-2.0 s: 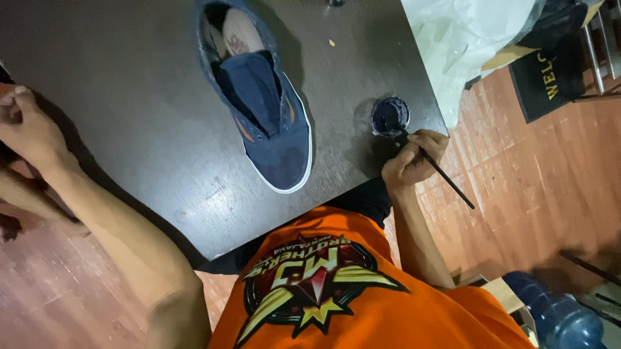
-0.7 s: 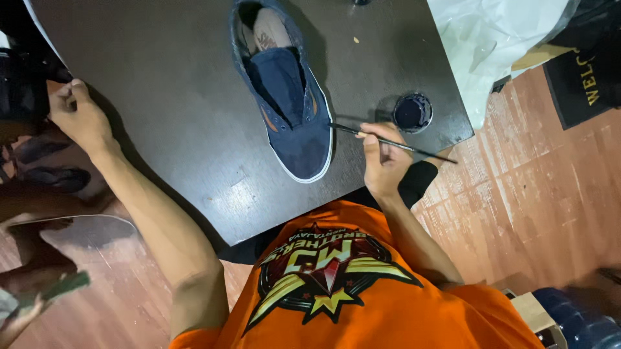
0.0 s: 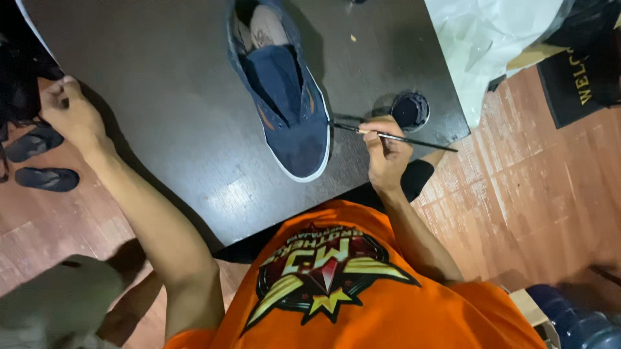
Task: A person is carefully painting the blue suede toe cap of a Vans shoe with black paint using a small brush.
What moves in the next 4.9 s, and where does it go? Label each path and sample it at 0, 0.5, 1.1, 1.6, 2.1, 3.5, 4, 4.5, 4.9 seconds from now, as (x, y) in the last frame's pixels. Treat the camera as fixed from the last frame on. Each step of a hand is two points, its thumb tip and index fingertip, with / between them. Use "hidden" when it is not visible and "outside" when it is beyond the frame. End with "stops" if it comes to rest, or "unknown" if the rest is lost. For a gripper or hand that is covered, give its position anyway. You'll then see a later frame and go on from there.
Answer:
left hand: (66, 80)/(72, 83) (67, 85)/(73, 85) (69, 81)/(76, 85) (72, 80)/(78, 87) (70, 81)/(81, 96) (72, 83)/(82, 96) (73, 82)/(84, 92) (73, 83)/(83, 98) (70, 79)/(79, 102)

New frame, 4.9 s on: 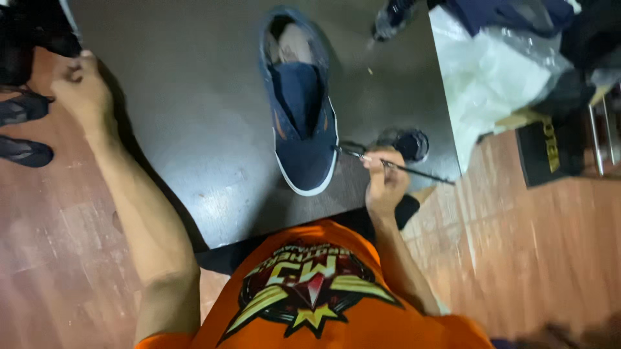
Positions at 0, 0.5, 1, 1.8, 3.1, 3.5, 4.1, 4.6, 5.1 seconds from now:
thin black paintbrush: (394, 165) (401, 167) (405, 165) (395, 165) (484, 170) (476, 173) (476, 190) (389, 181) (372, 171)
left hand: (85, 53)/(88, 77) (93, 53)/(101, 70) (84, 50)/(88, 60) (89, 52)/(92, 66) (89, 50)/(95, 68) (88, 52)/(96, 66) (86, 56)/(93, 71) (89, 56)/(94, 67) (90, 56)/(94, 77)
right hand: (377, 156)/(368, 161) (379, 160)/(374, 161) (380, 159)/(378, 160) (378, 159)/(372, 161) (456, 155)/(448, 156) (450, 163)/(440, 159) (443, 173)/(440, 175) (352, 174)/(349, 175) (334, 165)/(330, 169)

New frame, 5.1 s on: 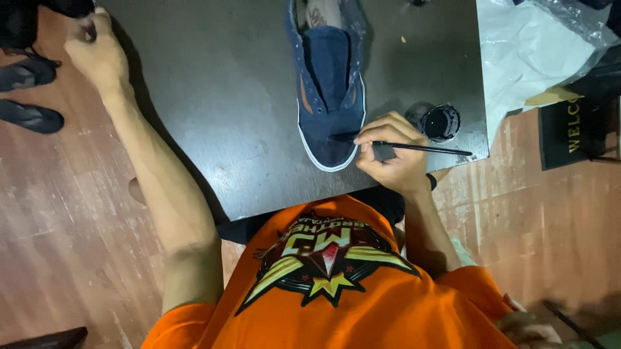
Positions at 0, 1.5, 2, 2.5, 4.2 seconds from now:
thin black paintbrush: (402, 145) (415, 114) (416, 121) (402, 139) (383, 150)
blue suede Vans shoe: (328, 76) (328, 76) (328, 76) (328, 76) (258, 100)
left hand: (94, 11)/(100, 35) (70, 35)/(87, 71) (236, 178)/(238, 175) (149, 157)/(147, 161) (190, 40)/(163, 57)
right hand: (360, 138)/(357, 142) (369, 128)/(365, 125) (366, 134)/(367, 133) (277, 70)/(269, 70) (410, 126)/(422, 46)

